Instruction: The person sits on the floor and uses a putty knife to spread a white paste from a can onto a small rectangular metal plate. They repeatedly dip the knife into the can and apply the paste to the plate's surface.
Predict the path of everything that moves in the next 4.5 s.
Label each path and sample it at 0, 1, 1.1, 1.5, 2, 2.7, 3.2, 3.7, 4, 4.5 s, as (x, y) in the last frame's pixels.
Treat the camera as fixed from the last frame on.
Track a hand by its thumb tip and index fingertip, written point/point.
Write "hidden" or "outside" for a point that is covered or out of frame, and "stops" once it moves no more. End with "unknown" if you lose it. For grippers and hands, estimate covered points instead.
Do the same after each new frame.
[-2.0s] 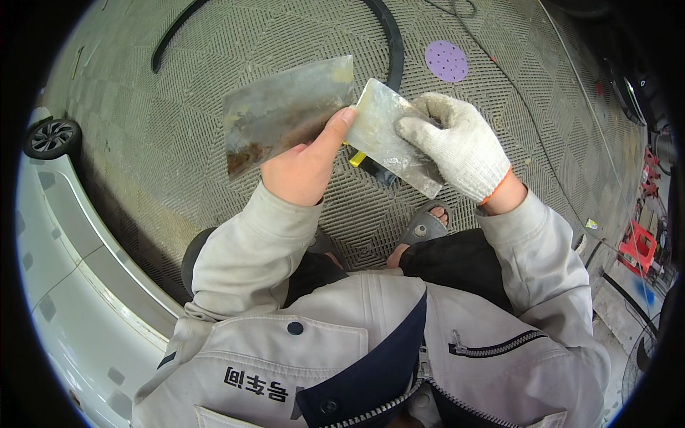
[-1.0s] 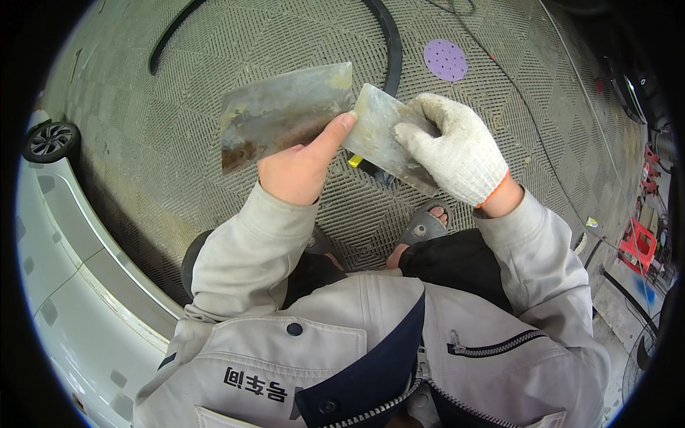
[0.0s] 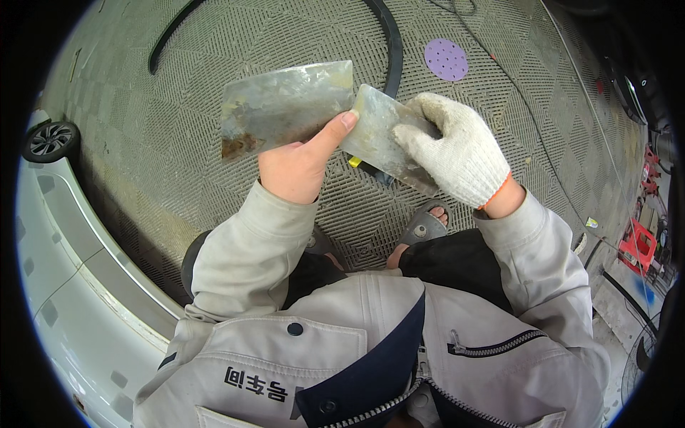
metal plate with a rusty corner: (288, 109) (297, 111) (298, 112) (297, 101) (307, 101) stops
left hand: (352, 120)/(341, 109) (360, 125)/(348, 117) (359, 126)/(349, 118) (348, 111)/(347, 111) (358, 119)/(362, 112) (354, 121)/(357, 108) (352, 115)/(354, 109) (355, 117)/(359, 108) (351, 118)/(355, 104) (346, 114)/(353, 102)

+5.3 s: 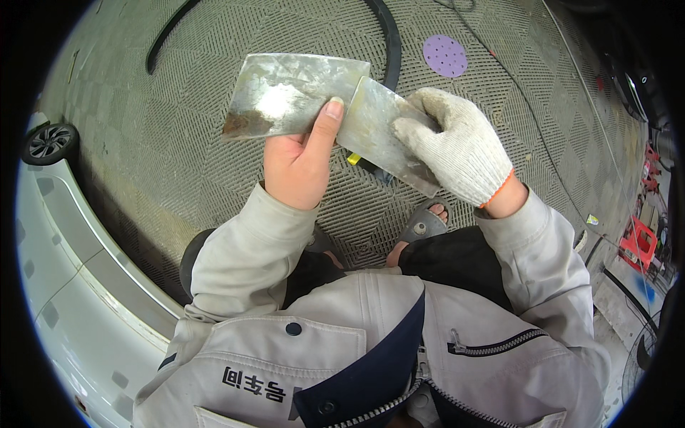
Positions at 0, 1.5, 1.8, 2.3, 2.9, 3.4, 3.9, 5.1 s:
left hand: (339, 110)/(348, 98) (347, 114)/(354, 100) (352, 117)/(359, 103) (342, 112)/(351, 100) (342, 112)/(351, 100) unknown

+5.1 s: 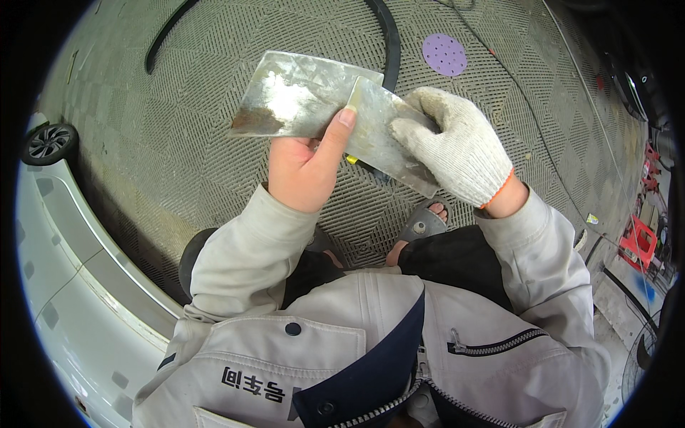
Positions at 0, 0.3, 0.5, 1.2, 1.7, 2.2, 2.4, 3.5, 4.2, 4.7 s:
metal plate with a rusty corner: (305, 95) (287, 97) (309, 99) (352, 109) (316, 92) (382, 89) (383, 84) (361, 126) (306, 130) (303, 130)
steel putty scraper blade: (385, 134) (405, 96) (391, 122) (410, 111) (424, 137) (433, 136) (433, 137) (357, 70) hidden hidden
left hand: (348, 115)/(353, 100) (326, 104)/(331, 91) (331, 107)/(340, 103) (359, 125)/(369, 131) (319, 95)/(338, 103) (303, 87)/(322, 103) (287, 91)/(316, 103) (353, 121)/(359, 117) (297, 130)/(298, 130) (291, 133)/(294, 128)
right hand: (395, 125)/(401, 123) (419, 93)/(418, 83) (407, 124)/(404, 112) (426, 92)/(422, 87) (428, 117)/(412, 115) (410, 92)/(402, 95) (413, 91)/(403, 93) (457, 88)/(460, 85) (448, 170)/(469, 121) (396, 150)/(395, 112)

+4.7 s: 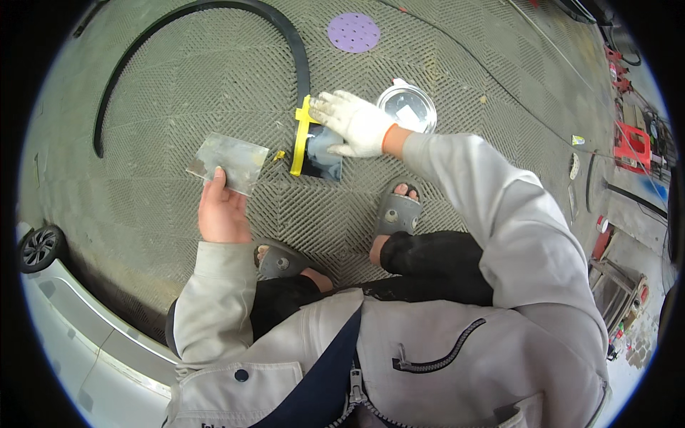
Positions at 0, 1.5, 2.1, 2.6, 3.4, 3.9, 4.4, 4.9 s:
metal plate with a rusty corner: (229, 164) (245, 164) (296, 161) (312, 177) (284, 168) (266, 164) (269, 166) (274, 166)
steel putty scraper blade: hidden hidden (273, 130) (349, 103) (390, 99) (392, 94) (388, 99) (394, 93)
round silver can lid: (408, 111) (385, 84) (433, 134) stops
left hand: (217, 171)/(223, 165) (235, 166)/(239, 163) (285, 167)/(291, 158) (300, 179)/(307, 171) (270, 166)/(277, 164) (261, 164)/(265, 158) (265, 166)/(267, 160) (269, 166)/(272, 159)
right hand: (333, 147)/(316, 110) (387, 102)/(389, 66) (462, 91)/(462, 91) (350, 106)/(345, 106) (398, 95)/(404, 95) (401, 99)/(399, 98) (397, 111)/(397, 112) (385, 111)/(384, 109)

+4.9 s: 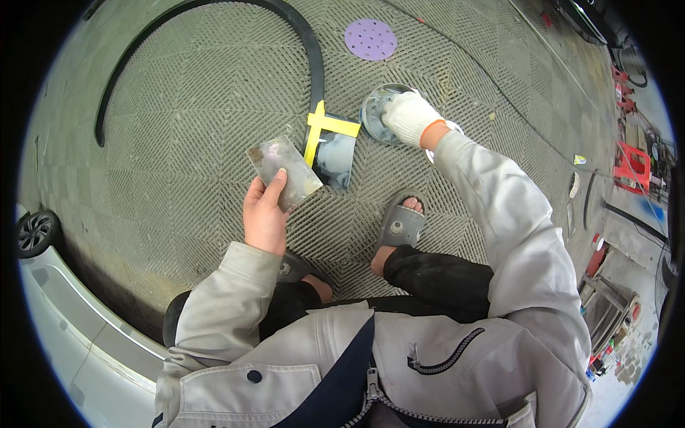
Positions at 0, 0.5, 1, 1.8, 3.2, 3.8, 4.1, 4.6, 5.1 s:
metal plate with a rusty corner: (285, 172) (292, 162) (313, 142) (280, 142) (283, 150) (291, 139) (271, 132) (276, 141) (281, 143)
steel putty scraper blade: (409, 106) (418, 100) (394, 129) (407, 117) (419, 105) (353, 132) (361, 128) (400, 122) (406, 111)
left hand: (280, 172)/(283, 165) (281, 168)/(288, 162) (304, 153)/(309, 135) (275, 153)/(276, 137) (280, 161)/(280, 148) (283, 150)/(285, 131) (271, 147)/(271, 129) (271, 154)/(275, 138) (274, 154)/(278, 139)
right hand: (397, 122)/(396, 119) (429, 107)/(422, 100) (414, 143)/(400, 125) (415, 128)/(406, 126) (434, 109)/(425, 102) (380, 145)/(362, 131) (399, 142)/(374, 129) (412, 131)/(403, 125) (423, 121)/(410, 112)

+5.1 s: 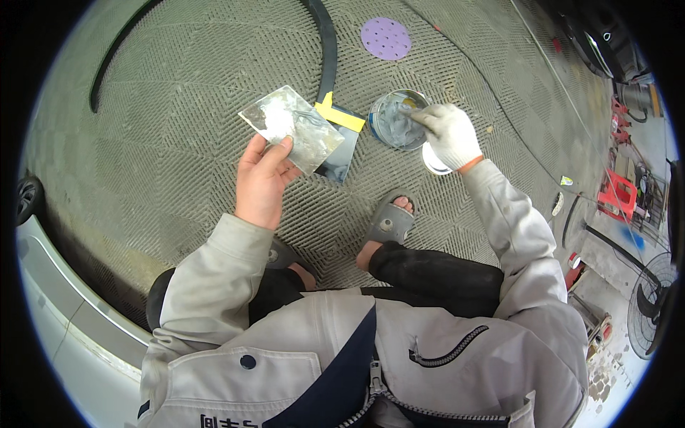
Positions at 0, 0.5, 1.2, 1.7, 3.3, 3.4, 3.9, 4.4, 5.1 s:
metal plate with a rusty corner: (291, 128) (298, 121) (339, 165) (327, 164) (315, 161) (315, 162) (305, 163) (294, 146) (298, 154)
steel putty scraper blade: (413, 114) (349, 116) (303, 120) (326, 118) hidden hidden (322, 132) hidden hidden
round silver can lid: (438, 157) (438, 157) (438, 157) (438, 157) (394, 111) (394, 111) (397, 118) (397, 118) hidden
small white hardener tube: hidden hidden (442, 104) (442, 104) (442, 104) (442, 104) (425, 90) (380, 84) (318, 133)
left hand: (284, 139)/(287, 125) (286, 132)/(292, 114) (323, 170)/(335, 163) (315, 169)/(322, 172) (302, 166)/(311, 159) (302, 166)/(311, 159) (290, 166)/(300, 159) (283, 150)/(294, 145) (285, 157)/(296, 150)
right hand: (428, 127)/(417, 116) (390, 140)/(372, 128) (357, 127)/(331, 134) (456, 124)/(453, 120) (379, 147)/(394, 138) (374, 142)/(392, 132) (413, 88)/(423, 92) (380, 90)/(382, 85) (329, 123)/(330, 114)

